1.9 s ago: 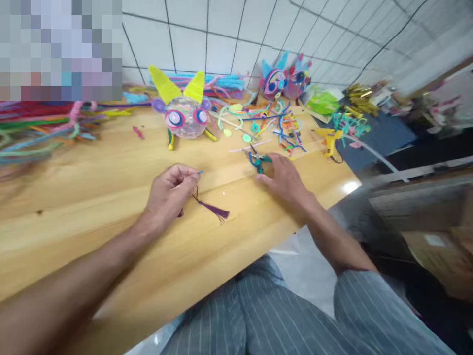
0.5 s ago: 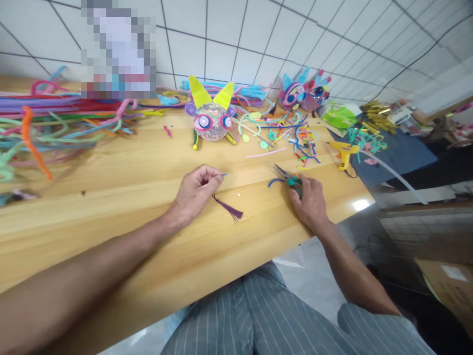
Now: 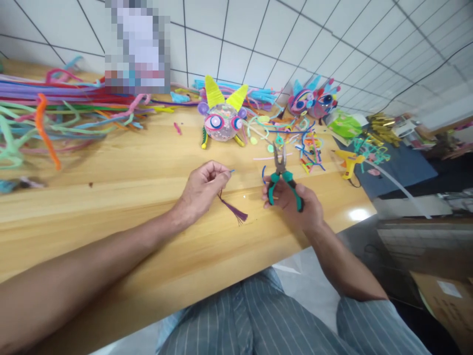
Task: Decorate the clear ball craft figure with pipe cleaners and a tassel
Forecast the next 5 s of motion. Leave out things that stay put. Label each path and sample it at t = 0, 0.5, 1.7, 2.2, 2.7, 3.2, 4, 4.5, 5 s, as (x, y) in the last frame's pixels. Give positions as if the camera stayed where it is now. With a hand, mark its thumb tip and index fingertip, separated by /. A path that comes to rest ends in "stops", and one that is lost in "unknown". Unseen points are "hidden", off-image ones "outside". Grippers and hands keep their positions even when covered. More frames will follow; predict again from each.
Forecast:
green-handled pliers: (281, 175) (250, 180) (230, 181) (254, 173) (234, 177) (247, 165) (244, 177) stops
short blue pipe cleaner: (264, 175) hidden (243, 170) (232, 189) (220, 208) (234, 199) (233, 208) (232, 206) (229, 206)
left hand: (230, 176)/(226, 178) (235, 172)/(228, 175) (247, 175)/(239, 176) (259, 179)/(247, 182) (255, 179)/(244, 181) (245, 173)/(242, 175) (232, 164)/(227, 166) (233, 165)/(231, 167) (232, 166)/(232, 168)
right hand: (295, 179)/(260, 182) (255, 200)/(240, 188) (217, 219)/(223, 174) (245, 191)/(240, 187) (244, 179)/(228, 176) (232, 183)/(237, 160) (232, 196)/(233, 176) (232, 195)/(234, 180) (230, 195)/(234, 186)

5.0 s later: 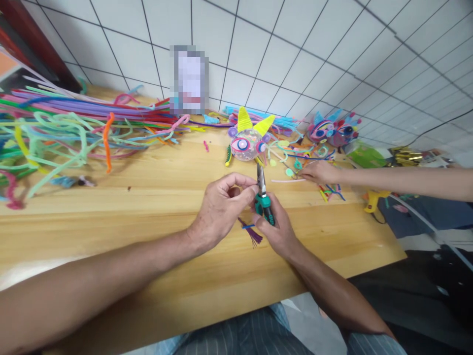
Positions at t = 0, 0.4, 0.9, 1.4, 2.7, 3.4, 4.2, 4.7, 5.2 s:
green-handled pliers: (263, 199) (263, 200) (272, 192) (269, 194) (267, 203) (279, 195) (268, 202) (268, 202) (272, 199)
short blue pipe cleaner: (248, 226) (248, 226) (259, 213) (262, 217) hidden (261, 215) (262, 210) (262, 212) (265, 218)
left hand: (258, 189)/(256, 190) (257, 189)/(255, 190) (262, 197)/(251, 198) (261, 191)/(252, 192) (266, 202)/(259, 204) (269, 199)/(264, 204) (266, 197)/(260, 200) (262, 196)/(260, 201) (270, 207)/(265, 212)
right hand: (250, 216)/(254, 206) (252, 214)/(257, 212) (266, 205)/(265, 199) (262, 211)/(258, 199) (264, 212)/(267, 210) (272, 213)/(264, 207) (261, 217)/(259, 204) (261, 217)/(260, 208) (268, 209)/(272, 208)

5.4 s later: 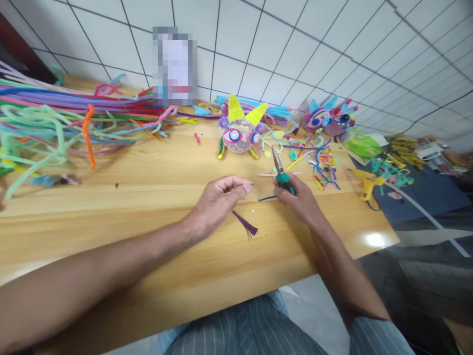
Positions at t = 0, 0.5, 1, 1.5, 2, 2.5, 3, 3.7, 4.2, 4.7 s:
green-handled pliers: (282, 178) (307, 187) stops
dark purple tassel with blue tip: hidden (224, 214) hidden hidden hidden hidden hidden (264, 211) stops
short blue pipe cleaner: (268, 198) (296, 197) stops
left hand: (258, 189)/(249, 194) (252, 185)/(241, 189) (260, 189)/(249, 193) (256, 183)/(243, 190) (256, 187)/(243, 197) (249, 179)/(241, 191) (248, 183)/(239, 192) (255, 190)/(242, 193) (253, 193)/(246, 193) (251, 193)/(245, 191)
right hand: (275, 188)/(275, 186) (301, 195)/(306, 188) (238, 209)/(237, 187) (250, 193)/(250, 206) (244, 200)/(241, 189) (248, 193)/(251, 197) (246, 194)/(248, 198) stops

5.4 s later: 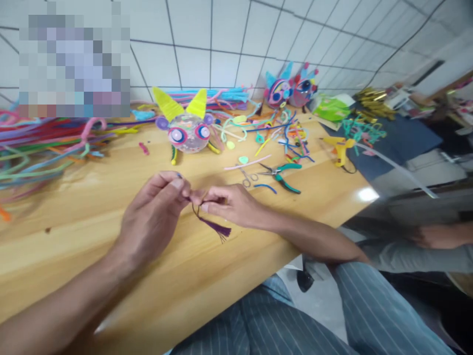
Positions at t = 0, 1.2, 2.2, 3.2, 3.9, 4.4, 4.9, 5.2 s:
yellow hot glue gun: (339, 147) (348, 129) (271, 160) (265, 161) stops
dark purple tassel with blue tip: hidden (191, 228) (219, 206) stops
left hand: (193, 183)/(181, 184) (207, 191)/(203, 194) (229, 171)/(222, 178) (231, 176)/(226, 183) stops
right hand: (198, 208)/(206, 210) (334, 138)/(340, 142) (264, 173)/(264, 178) (262, 177)/(262, 183) (262, 177)/(269, 184) (262, 173)/(270, 184) stops

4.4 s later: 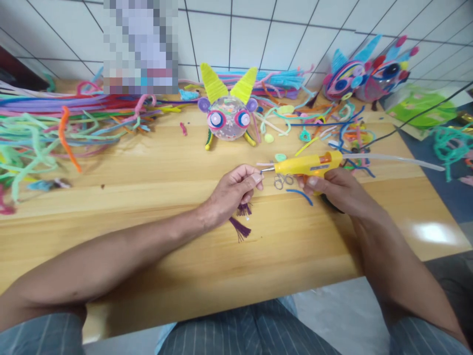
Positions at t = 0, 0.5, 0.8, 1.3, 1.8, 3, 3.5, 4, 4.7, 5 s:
yellow hot glue gun: (311, 164) (311, 164) (312, 163) (312, 163) (312, 163) (313, 163) (313, 163) (312, 162) (442, 110) outside
left hand: (266, 176)/(257, 182) (267, 176)/(257, 182) (267, 175)/(257, 181) (266, 175)/(257, 182) (266, 176)/(257, 183) (265, 176)/(258, 183) (264, 175)/(257, 184) (264, 173)/(258, 184) (270, 178)/(259, 185) (275, 180)/(259, 186)
right hand: (305, 179)/(308, 193) (304, 179)/(307, 190) (304, 179)/(307, 191) (304, 180)/(309, 192) (304, 179)/(309, 191) (306, 178)/(310, 192) (305, 178)/(310, 191) (304, 177)/(309, 192) (414, 130)/(393, 136) (437, 135)/(443, 142)

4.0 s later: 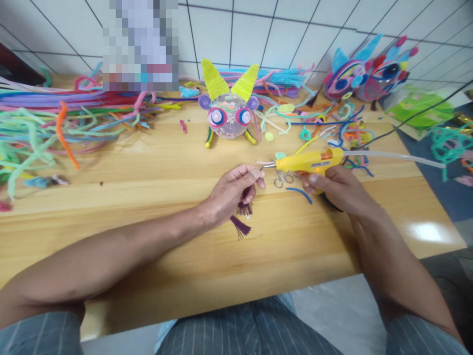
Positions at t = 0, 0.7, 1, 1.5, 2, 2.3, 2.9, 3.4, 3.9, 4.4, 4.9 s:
yellow hot glue gun: (313, 161) (441, 110) (471, 130) (444, 143) (418, 156) stops
clear ball figure with yellow ears: (229, 115) (229, 115) (229, 115) (229, 115) (229, 115) (229, 115) (222, 122) (227, 127) (200, 124) (206, 150) (206, 150)
dark purple tassel with blue tip: (244, 207) (247, 208) (250, 209) (247, 210) (199, 190) (168, 177) (168, 184) (170, 189) (172, 190) (168, 193) (153, 174)
left hand: (265, 172)/(258, 182) (270, 176)/(259, 183) (275, 178)/(259, 184) (273, 180)/(262, 184) (236, 169)/(232, 174) (181, 146)/(179, 157) (172, 141)/(171, 153) (175, 144)/(172, 158) (179, 148)/(176, 159) (179, 155)/(182, 165) (179, 164)/(183, 163)
right hand: (304, 175)/(309, 191) (414, 129)/(393, 135) (435, 135)/(440, 142) unknown

